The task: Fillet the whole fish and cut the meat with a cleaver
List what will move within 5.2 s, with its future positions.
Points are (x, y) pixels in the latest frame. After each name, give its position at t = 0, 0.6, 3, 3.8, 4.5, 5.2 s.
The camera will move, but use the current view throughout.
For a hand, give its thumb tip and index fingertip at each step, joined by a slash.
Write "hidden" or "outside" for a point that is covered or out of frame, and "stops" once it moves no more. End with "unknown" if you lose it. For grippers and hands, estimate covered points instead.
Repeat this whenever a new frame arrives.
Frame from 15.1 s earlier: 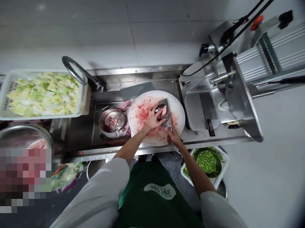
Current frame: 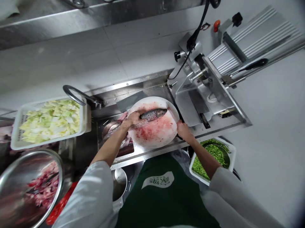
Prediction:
steel cleaver: (180, 117) (157, 109) hidden (154, 107) (148, 116) (141, 112)
long silver fish: (138, 118) (139, 127) (139, 127) (139, 128) (133, 128) (128, 133)
left hand: (145, 120)/(144, 114) (153, 125)/(149, 118) (155, 123)/(155, 114) (154, 126)/(157, 119) (147, 128)/(149, 120) (136, 132)/(138, 124)
right hand: (178, 125)/(178, 124) (162, 121)/(163, 120) unknown

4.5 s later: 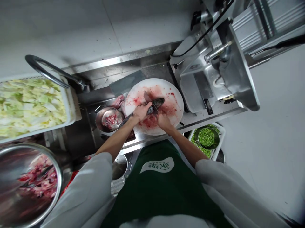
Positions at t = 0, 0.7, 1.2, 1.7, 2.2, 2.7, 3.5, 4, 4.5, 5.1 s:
steel cleaver: (150, 101) (143, 97) (136, 104) (127, 102) (125, 108) (124, 110) (135, 107) (172, 108) (173, 105) (156, 108)
long silver fish: (134, 115) (129, 121) (129, 123) (124, 126) (120, 131) (110, 142) (111, 141) (107, 136) stops
dark fish head: hidden (149, 107) (149, 107) (149, 107) (149, 107) (149, 107) (149, 107) (146, 107) (133, 101) (143, 119)
left hand: (149, 115)/(151, 106) (138, 119)/(139, 111) (137, 122)/(138, 113) (130, 128)/(125, 124) (131, 129)/(129, 124) (133, 133)/(129, 127) (125, 139)/(125, 132) (147, 114)/(146, 108) (143, 103)/(135, 97) (149, 122)/(147, 119)
right hand: (157, 114)/(156, 111) (149, 109)/(149, 109) (143, 118)/(144, 116) (135, 114)/(138, 112) (136, 121)/(139, 120) (136, 117)/(139, 115) (142, 117)/(144, 115) (176, 121)/(176, 122) (177, 117)/(176, 117) (166, 119)/(163, 117)

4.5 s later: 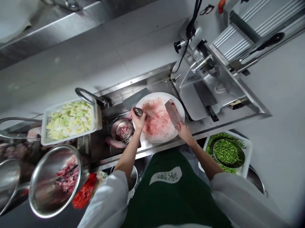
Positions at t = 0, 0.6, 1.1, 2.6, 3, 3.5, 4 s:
steel cleaver: (173, 113) (157, 117) (149, 115) (161, 106) (149, 114) (137, 104) (143, 110)
dark fish head: (138, 112) (147, 128) (149, 124) stops
left hand: (145, 113)/(138, 109) (151, 129)/(149, 127) (148, 121)/(149, 121) (151, 125)/(151, 122) (149, 124)/(148, 123) (147, 123)/(144, 121) (147, 123)/(145, 121)
right hand: (178, 125)/(177, 125) (166, 127)/(164, 125) (158, 125)/(156, 124) (168, 117)/(169, 117) (161, 122)/(161, 121) (154, 115)/(154, 113) (153, 115)/(154, 114)

